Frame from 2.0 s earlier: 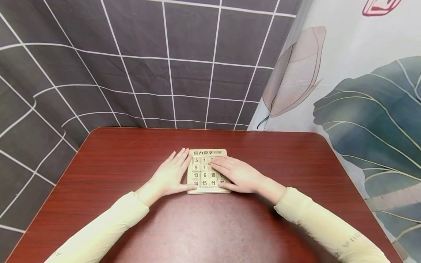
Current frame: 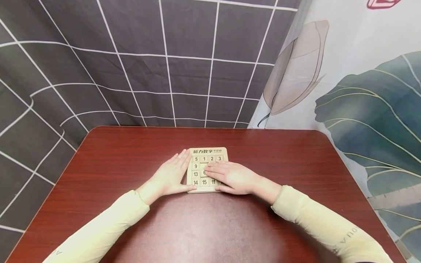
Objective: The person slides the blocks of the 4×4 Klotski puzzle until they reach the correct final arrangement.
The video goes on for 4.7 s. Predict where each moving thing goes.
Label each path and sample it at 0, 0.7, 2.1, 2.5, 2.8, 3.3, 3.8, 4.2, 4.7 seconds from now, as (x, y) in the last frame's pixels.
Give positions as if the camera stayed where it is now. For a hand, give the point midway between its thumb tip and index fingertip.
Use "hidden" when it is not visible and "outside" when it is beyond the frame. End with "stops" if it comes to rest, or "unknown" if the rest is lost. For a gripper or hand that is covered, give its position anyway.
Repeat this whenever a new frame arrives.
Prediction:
number 12 tile: (222, 182) (222, 182) (222, 182) (222, 182) (222, 182) (222, 182) (216, 182) stops
right hand: (212, 181) (214, 177) (221, 191) (220, 186) (221, 184) (233, 190) (226, 192) (226, 187) (230, 192)

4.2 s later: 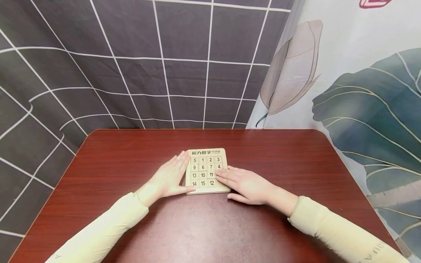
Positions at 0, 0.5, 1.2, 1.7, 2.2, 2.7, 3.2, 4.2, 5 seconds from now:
right hand: (224, 188) (228, 192) (227, 178) (227, 183) (227, 179) (225, 169) (226, 176) (224, 169) (210, 168)

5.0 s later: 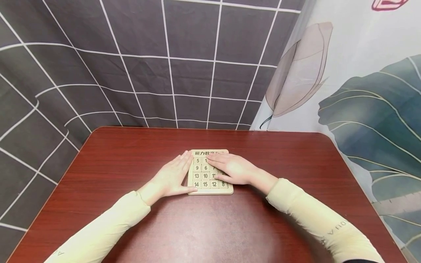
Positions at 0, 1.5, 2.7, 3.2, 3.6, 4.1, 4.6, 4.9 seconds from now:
right hand: (213, 169) (205, 169) (205, 174) (204, 172) (204, 185) (204, 177) (204, 189) (205, 193)

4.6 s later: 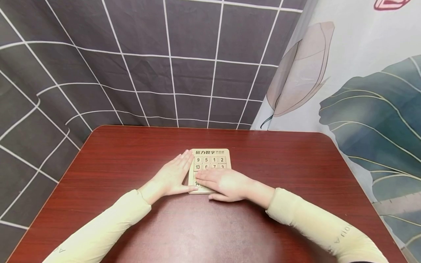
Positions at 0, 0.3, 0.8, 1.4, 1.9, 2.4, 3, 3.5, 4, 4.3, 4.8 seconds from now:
number 15 tile: (206, 183) (206, 183) (206, 183) (205, 183) (198, 183) stops
right hand: (204, 189) (205, 192) (205, 184) (214, 193) (206, 192) (221, 194) (216, 194) (229, 194) (229, 196) (226, 195) (231, 187)

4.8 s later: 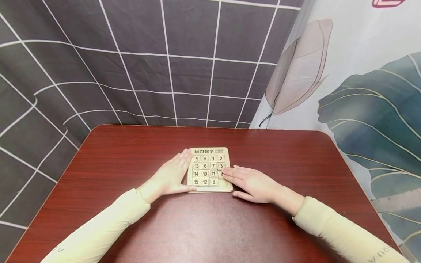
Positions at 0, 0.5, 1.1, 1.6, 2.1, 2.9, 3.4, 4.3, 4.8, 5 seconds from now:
right hand: (230, 186) (231, 193) (229, 177) (230, 181) (226, 167) (224, 171) (220, 168) (213, 168) (219, 167) (221, 167)

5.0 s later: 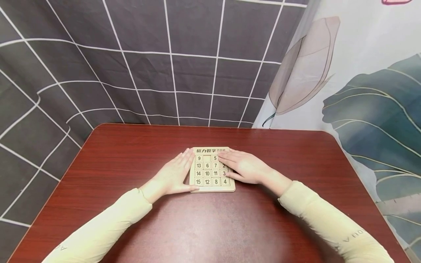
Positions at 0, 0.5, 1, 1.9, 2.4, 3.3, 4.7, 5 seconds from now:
number 15 tile: (198, 182) (198, 182) (198, 182) (198, 182) (198, 182) (198, 182) (198, 174) (199, 174)
right hand: (223, 167) (206, 168) (212, 168) (207, 173) (206, 172) (206, 175) (209, 187) (215, 192)

